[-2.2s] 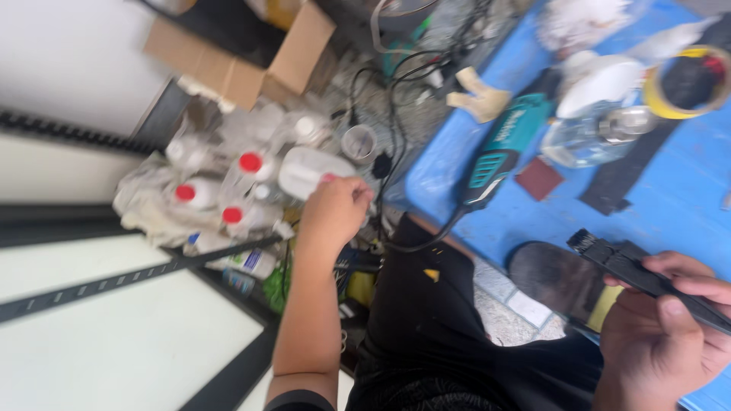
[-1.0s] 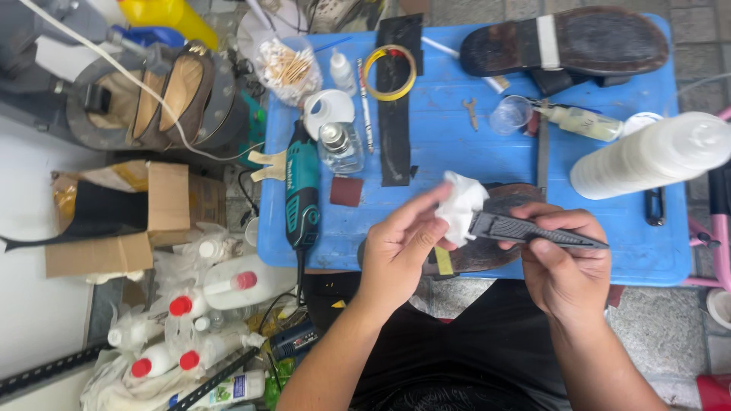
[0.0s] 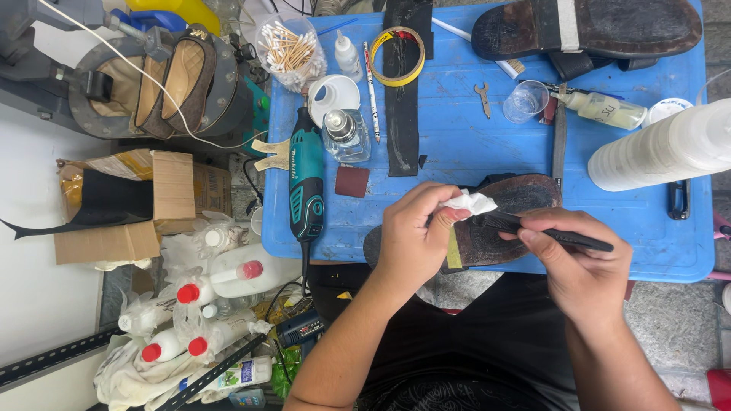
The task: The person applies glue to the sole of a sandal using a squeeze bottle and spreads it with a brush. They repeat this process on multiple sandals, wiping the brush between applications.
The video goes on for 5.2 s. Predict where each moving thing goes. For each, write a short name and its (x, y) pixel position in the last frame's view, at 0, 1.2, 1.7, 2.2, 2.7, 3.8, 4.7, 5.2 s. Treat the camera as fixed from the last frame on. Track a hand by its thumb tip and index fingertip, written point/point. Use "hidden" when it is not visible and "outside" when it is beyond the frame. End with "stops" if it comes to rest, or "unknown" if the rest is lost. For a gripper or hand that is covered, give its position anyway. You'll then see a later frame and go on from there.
black brush: (546, 233) (637, 224) (579, 292) (545, 312) (536, 313) (604, 236) (608, 226) (613, 221)
crumpled white tissue: (469, 203) (356, 178) (342, 203) (336, 297) stops
dark sandal with yellow tape: (471, 232) (471, 232) (471, 232) (471, 232) (465, 226) (437, 154) stops
large white squeeze bottle: (665, 150) (665, 150) (665, 150) (665, 150) (665, 150) (665, 150) (598, 185) (587, 180)
left hand: (464, 207)/(460, 195) (361, 190)/(351, 172) (321, 204)/(333, 180) (337, 212)/(339, 199) (429, 285)/(418, 195) (447, 228)/(391, 174) (419, 201)/(411, 175) (415, 202)/(412, 175)
right hand: (530, 234)/(530, 228) (651, 224)/(637, 223) (561, 271)/(538, 270) (516, 293)/(496, 269) (500, 299)/(486, 256) outside/(601, 155) (575, 204)/(594, 185) (558, 202)/(585, 180)

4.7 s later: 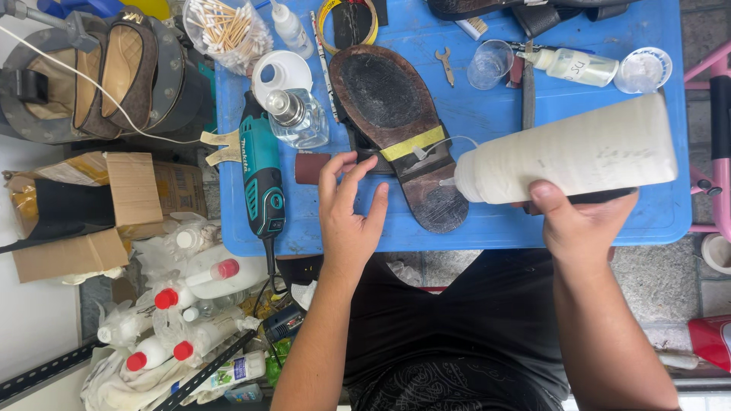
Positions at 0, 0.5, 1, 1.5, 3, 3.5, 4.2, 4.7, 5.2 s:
black brush: (577, 199) (581, 193) (601, 204) (582, 240) (537, 221) (575, 193) (611, 194) (632, 196) (555, 196)
dark sandal with yellow tape: (401, 135) (401, 135) (401, 135) (401, 135) (401, 135) (401, 135) (404, 140) (402, 145) (403, 177)
large white squeeze bottle: (565, 155) (555, 151) (570, 161) (550, 199) (553, 156) (634, 96) (627, 104) stops
left hand: (386, 187)/(373, 160) (382, 188)/(375, 161) (381, 186)/(375, 160) (379, 186)/(375, 160) (402, 207)/(381, 168) (387, 200)/(428, 147) (411, 134)/(443, 120) (402, 176)/(449, 141) (422, 205)/(451, 152)
right hand: (542, 179)/(561, 156) (525, 177)/(552, 151) (543, 189)/(579, 153) (518, 222)/(558, 175) (624, 151)/(557, 143) (680, 127)/(559, 126) (615, 198)/(604, 188) (610, 203)/(641, 170) (525, 205)/(539, 190)

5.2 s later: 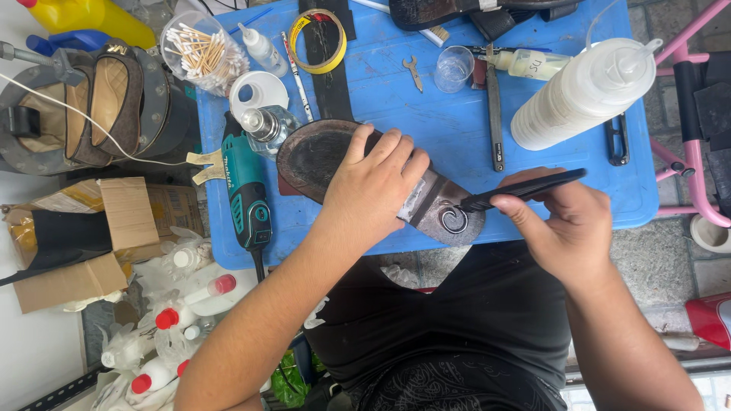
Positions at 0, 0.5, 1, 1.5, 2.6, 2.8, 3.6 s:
black brush: (523, 190) (492, 182) (525, 168) (506, 162) (539, 174) (531, 168) (524, 171)
dark sandal with yellow tape: (379, 183) (380, 178) (379, 177) (379, 179) (366, 204) (366, 204) (376, 218)
left hand: (400, 209)/(420, 155) (400, 220)/(423, 152) (400, 223)/(422, 152) (400, 219)/(424, 154) (404, 232)/(399, 159) (406, 231)/(396, 157) (420, 238)/(383, 177)
right hand: (496, 200)/(508, 184) (473, 187)/(487, 174) (499, 174)/(509, 164) (490, 165)/(502, 157) (516, 175)/(530, 166) (509, 165)/(524, 165) (501, 164)/(508, 174)

